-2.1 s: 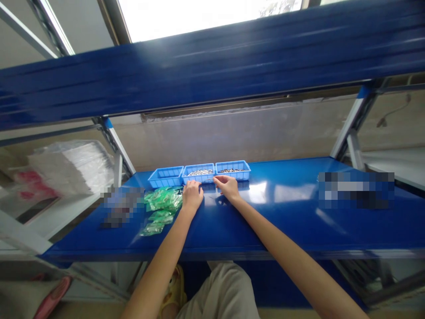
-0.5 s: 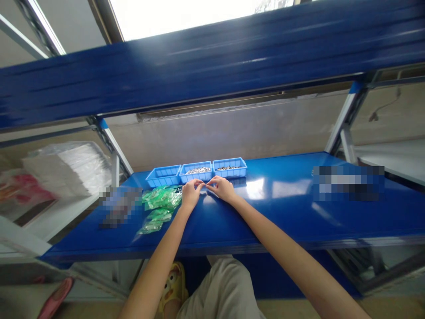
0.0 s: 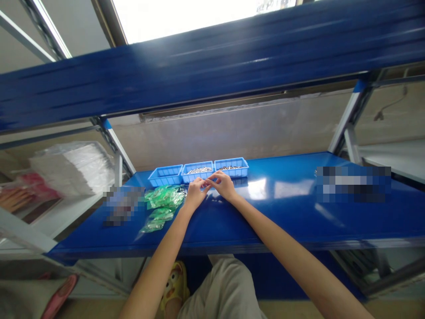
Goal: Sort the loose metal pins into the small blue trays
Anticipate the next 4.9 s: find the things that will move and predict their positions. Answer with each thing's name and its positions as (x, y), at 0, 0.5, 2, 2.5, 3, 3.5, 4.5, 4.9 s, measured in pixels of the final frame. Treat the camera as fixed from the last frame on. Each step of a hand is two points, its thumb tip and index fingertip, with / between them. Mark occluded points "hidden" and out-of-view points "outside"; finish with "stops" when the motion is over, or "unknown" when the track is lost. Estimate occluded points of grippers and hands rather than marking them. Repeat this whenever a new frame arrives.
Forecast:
small metal pin: (207, 181) (208, 180) (206, 189) (206, 189) (207, 188) (207, 188) (209, 181) (210, 180)
left hand: (212, 185)/(209, 187) (206, 183)/(205, 180) (196, 186)/(195, 185) (196, 186)/(196, 186) (193, 187)/(193, 186) (194, 187)/(194, 183) (201, 188)/(203, 183) (202, 187)/(203, 185)
right hand: (207, 179)/(208, 181) (210, 179)/(212, 182) (209, 188)/(212, 189) (209, 188)/(212, 189) (210, 187)/(212, 187) (210, 187)/(212, 188) (213, 180)/(214, 181) (213, 179)/(213, 180)

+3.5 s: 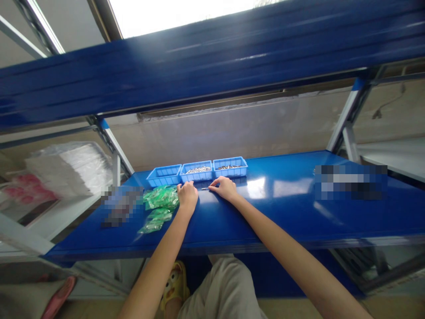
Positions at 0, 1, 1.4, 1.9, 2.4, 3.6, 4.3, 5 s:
small metal pin: (206, 188) (208, 181) (209, 180) hidden hidden hidden hidden hidden
left hand: (193, 187)/(193, 183) (200, 187)/(202, 182) (201, 187)/(202, 184) (200, 188)/(200, 186) (198, 186)/(200, 180) (198, 185)/(202, 182) (201, 186)/(206, 181) (204, 180)/(201, 175)
right hand: (209, 187)/(211, 187) (212, 179)/(213, 181) (212, 178)/(212, 180) (207, 175)/(206, 172) (209, 185)/(207, 178) (210, 187)/(208, 185) (207, 175)/(207, 166) (206, 182)/(207, 183)

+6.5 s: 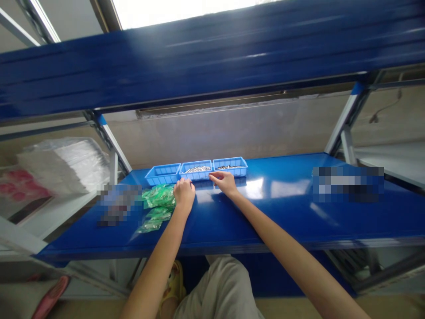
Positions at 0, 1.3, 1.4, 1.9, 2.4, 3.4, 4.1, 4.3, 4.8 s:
small metal pin: hidden hidden hidden hidden (203, 177) (201, 178) (209, 173) (212, 174) hidden
left hand: (190, 184)/(192, 184) (196, 187)/(199, 185) (196, 187)/(199, 184) (197, 188)/(198, 186) (204, 178)/(201, 174) (201, 175)/(200, 177) (208, 184)/(206, 183) (195, 182)/(194, 180) (188, 188)/(184, 189)
right hand: (209, 176)/(208, 176) (213, 199)/(212, 195) (212, 198)/(212, 194) (204, 175)/(204, 172) (203, 179)/(202, 179) (204, 181)/(203, 181) (209, 172)/(208, 174) (211, 173)/(210, 174) (207, 173)/(204, 169)

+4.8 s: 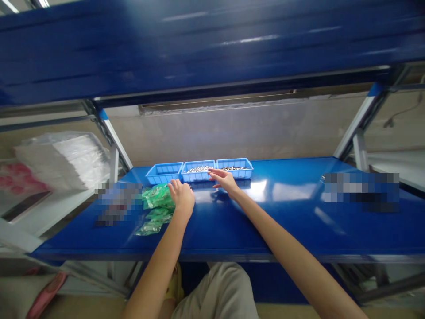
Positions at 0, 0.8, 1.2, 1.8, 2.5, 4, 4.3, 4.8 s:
small metal pin: hidden hidden (203, 184) (206, 180) (219, 175) hidden hidden hidden
left hand: (190, 188)/(186, 189) (193, 187)/(200, 184) (198, 186)/(202, 174) (204, 181)/(204, 173) (203, 188)/(205, 182) (201, 187)/(205, 187) (205, 184)/(209, 181) (211, 187)/(212, 185)
right hand: (210, 174)/(208, 169) (212, 182)/(208, 180) (208, 189)/(206, 185) (209, 181)/(209, 182) (217, 171)/(218, 175) (215, 183)/(212, 181) (209, 186)/(210, 186) (208, 182)/(210, 182)

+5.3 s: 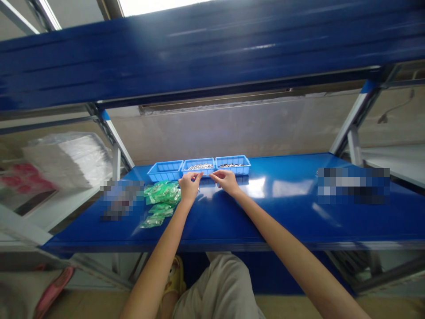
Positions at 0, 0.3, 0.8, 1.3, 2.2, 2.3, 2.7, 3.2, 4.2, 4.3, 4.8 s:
small metal pin: (207, 175) (214, 170) hidden hidden hidden hidden hidden hidden hidden hidden hidden
small metal pin: hidden hidden hidden (207, 179) (210, 174) (210, 171) (212, 172) hidden hidden hidden hidden
left hand: (202, 173)/(201, 176) (200, 179)/(199, 179) (202, 185)/(196, 181) (204, 183)/(206, 182) (210, 178)/(208, 180) (206, 174)/(207, 177) (200, 177)/(200, 177) (195, 182)/(195, 180) (201, 186)/(203, 181) (202, 187)/(205, 183) (203, 186)/(203, 186)
right hand: (210, 174)/(211, 177) (213, 170)/(213, 171) (209, 169)/(208, 162) (209, 177)/(208, 177) (210, 171)/(210, 174) (210, 170)/(210, 174) (211, 171)/(211, 173) (213, 165)/(211, 161) (207, 188)/(206, 186) stops

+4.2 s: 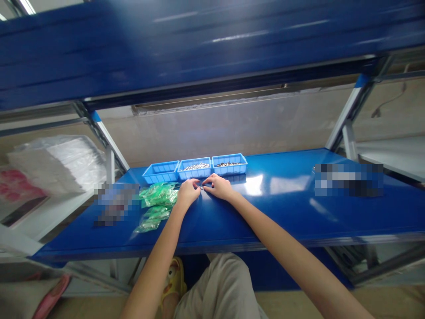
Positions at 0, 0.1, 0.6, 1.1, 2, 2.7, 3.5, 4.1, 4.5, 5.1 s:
small metal pin: (201, 187) (201, 187) (201, 187) (202, 180) (207, 176) (211, 175) (206, 173) (203, 175) (208, 175) (213, 175)
left hand: (198, 186)/(200, 181) (199, 188)/(202, 183) (200, 187)/(200, 186) (202, 181)/(204, 183) (204, 180)/(204, 179) (199, 178)/(200, 176) (199, 172)/(198, 174) (196, 169)/(194, 172) (204, 177)/(201, 178) (193, 184)/(190, 184)
right hand: (204, 188)/(203, 186) (204, 188)/(203, 186) (203, 187)/(203, 187) (203, 178)/(203, 179) (207, 171)/(207, 173) (210, 169)/(208, 170) (207, 172)/(204, 170) (204, 175)/(202, 175) (207, 171)/(205, 171) (211, 170)/(210, 170)

